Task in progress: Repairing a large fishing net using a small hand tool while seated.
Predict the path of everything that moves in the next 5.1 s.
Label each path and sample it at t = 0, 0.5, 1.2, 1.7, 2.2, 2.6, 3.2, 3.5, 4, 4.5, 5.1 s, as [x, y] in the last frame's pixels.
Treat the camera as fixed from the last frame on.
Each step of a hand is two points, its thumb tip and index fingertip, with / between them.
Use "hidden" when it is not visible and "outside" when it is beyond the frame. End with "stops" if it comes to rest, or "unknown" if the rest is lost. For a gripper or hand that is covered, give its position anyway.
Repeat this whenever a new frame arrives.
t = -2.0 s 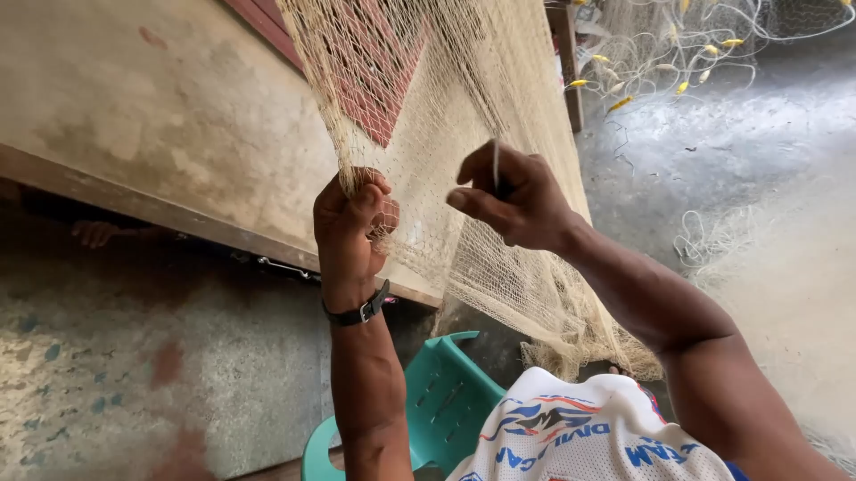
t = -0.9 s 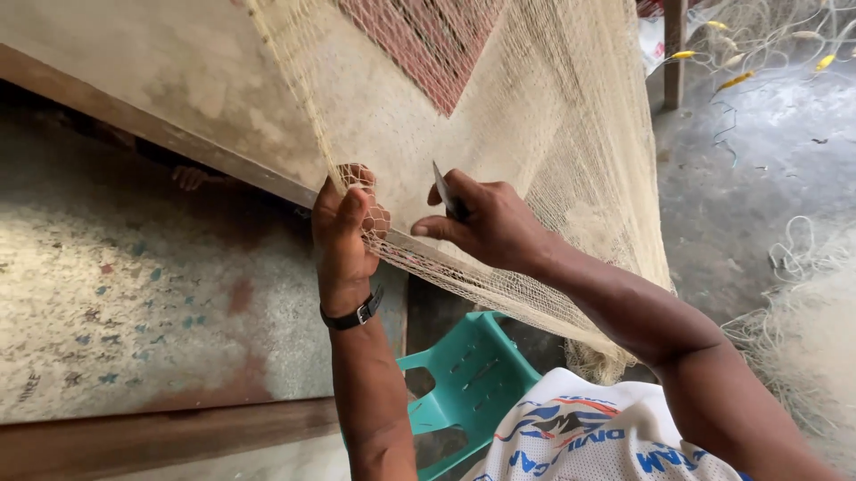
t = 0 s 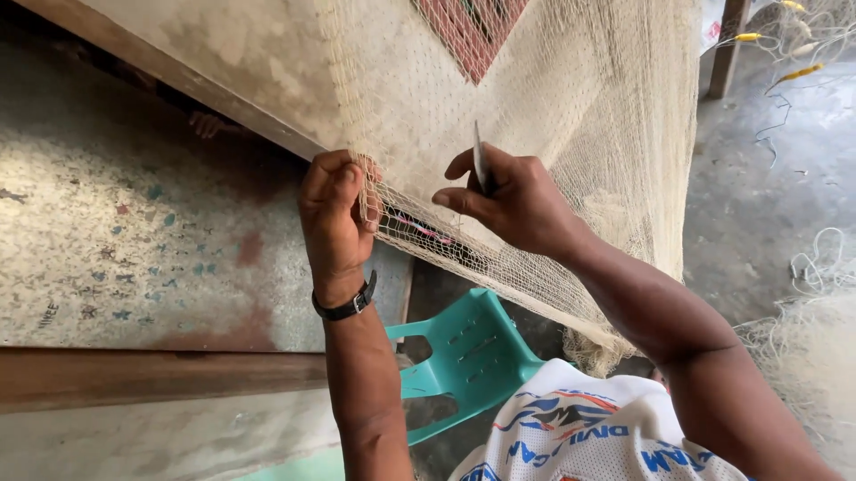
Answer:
beige fishing net: [542, 127] [553, 130] [552, 145] [550, 156] [546, 166] [557, 169] [535, 168] [521, 172] [507, 176] [482, 186] [510, 176]
small dark-handled knife: [484, 180] [464, 173] [450, 179] [454, 186] [464, 181] [473, 191] [465, 187] [449, 196] [451, 213] [533, 268] [483, 229]
left hand: [351, 167]/[356, 164] [358, 160]/[367, 157] [373, 174]/[376, 177] [354, 167]/[360, 141] [366, 200]/[370, 190] [416, 187]/[413, 174] [420, 202]/[430, 189] [423, 210]/[431, 196] [426, 218]/[433, 204] [370, 217]/[400, 192] [396, 223]/[432, 186]
right hand: [441, 204]/[453, 177] [412, 168]/[401, 147] [403, 189]/[400, 162] [398, 157]/[391, 158] [409, 156]/[430, 173] [414, 172]/[432, 185] [432, 211]/[464, 183] [444, 207]/[455, 212] [452, 224]/[463, 243] [540, 187]/[545, 221] [427, 224]/[428, 209]

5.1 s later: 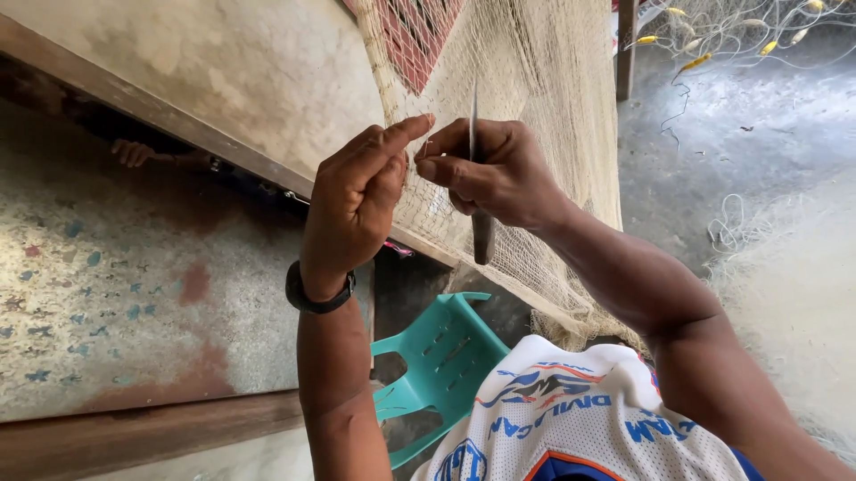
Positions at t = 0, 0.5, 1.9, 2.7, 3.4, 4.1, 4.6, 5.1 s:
beige fishing net: [502, 100] [492, 95] [483, 103] [486, 97] [478, 97] [507, 101] [527, 104] [524, 102]
small dark-handled knife: [476, 167] [511, 161] [499, 190] [513, 159] [529, 152] [534, 185] [486, 163] [481, 161]
left hand: [396, 157]/[430, 114] [395, 145]/[427, 101] [412, 148]/[435, 105] [441, 159]/[439, 140] [437, 158]/[451, 148] [459, 165]/[457, 156] [456, 166]/[461, 151] [465, 174]/[473, 155]
right hand: [420, 169]/[419, 155] [465, 144]/[462, 137] [453, 159]/[440, 155] [464, 164]/[473, 156] [474, 171]/[483, 158] [490, 172]/[489, 167] [458, 192]/[479, 159] [479, 174]/[483, 178]

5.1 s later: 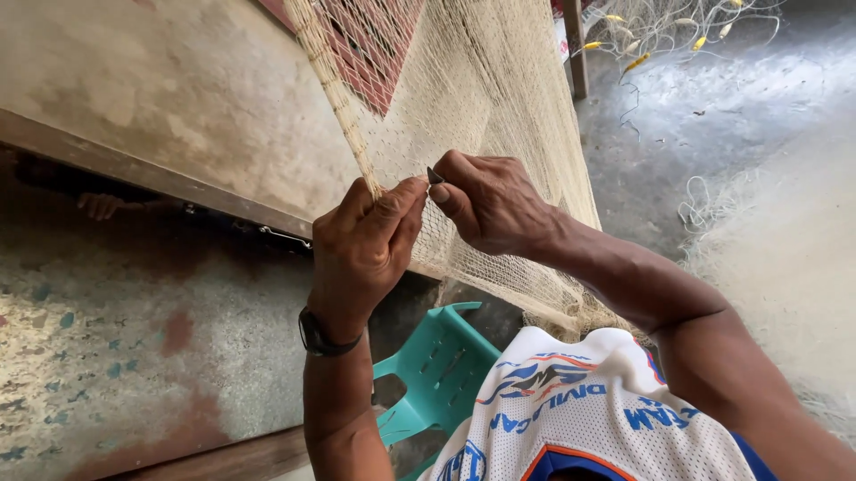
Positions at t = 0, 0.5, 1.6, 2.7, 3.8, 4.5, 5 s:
beige fishing net: [468, 120] [461, 124] [444, 141] [500, 142] [566, 106] [551, 95] [560, 106]
small dark-handled knife: [437, 179] [437, 196] [430, 172] [592, 179] [788, 195] [731, 183] [711, 170]
left hand: [422, 194]/[426, 176] [421, 202]/[425, 183] [287, 247]/[286, 243] [389, 147]/[388, 145] [623, 154]/[658, 120] [572, 132]/[583, 130] [594, 159]/[594, 150]
right hand: [435, 192]/[442, 195] [440, 202]/[450, 215] [402, 195]/[404, 167] [537, 183]/[533, 177] [721, 175]/[717, 177] [685, 152]/[679, 153] [668, 148]/[659, 149]

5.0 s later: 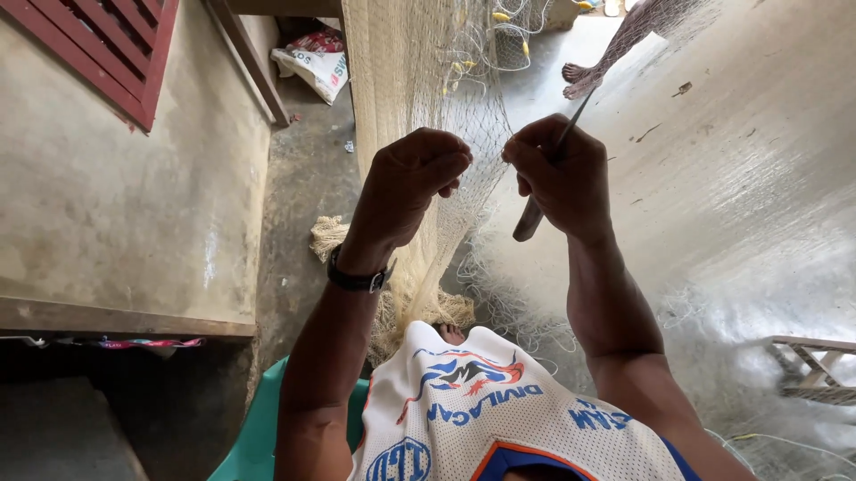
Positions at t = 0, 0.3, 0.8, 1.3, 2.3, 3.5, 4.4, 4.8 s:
beige fishing net: [421, 110] [412, 108] [409, 116] [406, 119] [422, 110] [422, 122] [401, 111] [389, 101]
small dark-handled knife: [551, 163] [549, 162] [550, 159] [560, 179] [546, 185] [517, 153] [547, 169] [470, 162]
left hand: [464, 160]/[464, 151] [461, 157]/[456, 141] [461, 157]/[460, 142] [477, 157]/[479, 155] [488, 155]/[495, 151] [498, 164]/[507, 159] [460, 154]/[459, 144] [399, 126]/[412, 134]
right hand: [516, 148]/[510, 149] [513, 145]/[507, 149] [514, 140]/[512, 144] [515, 162]/[510, 158] [508, 163]/[500, 167] [528, 154]/[518, 195] [559, 144]/[512, 185] [442, 106]/[422, 94]

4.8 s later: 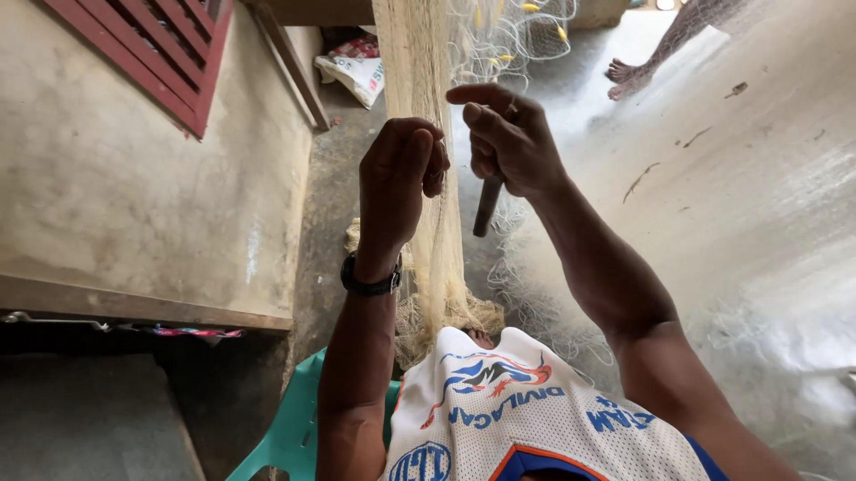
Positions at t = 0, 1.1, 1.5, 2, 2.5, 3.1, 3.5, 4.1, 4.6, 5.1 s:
beige fishing net: [417, 107] [422, 101] [433, 103] [455, 92] [486, 79] [494, 66] [485, 66] [478, 70] [364, 117] [277, 136]
small dark-handled knife: [498, 167] [504, 120] [507, 135] [590, 150] [602, 137] [578, 123] [578, 126] [566, 134] [507, 253] [465, 339]
left hand: [426, 131]/[439, 139] [405, 133]/[413, 130] [433, 148]/[436, 135] [511, 149]/[516, 135] [545, 127]/[556, 123] [573, 117]/[580, 110] [571, 124]/[577, 119] [556, 129]/[565, 123] [373, 157]/[371, 155] [286, 220]/[289, 203]
right hand: [470, 111]/[451, 100] [458, 127]/[503, 140] [456, 133]/[497, 158] [519, 143]/[520, 129] [569, 145]/[580, 126] [582, 125]/[583, 127] [587, 121]/[577, 128] [576, 131]/[561, 149] [488, 223]/[471, 243] [422, 291]/[421, 282]

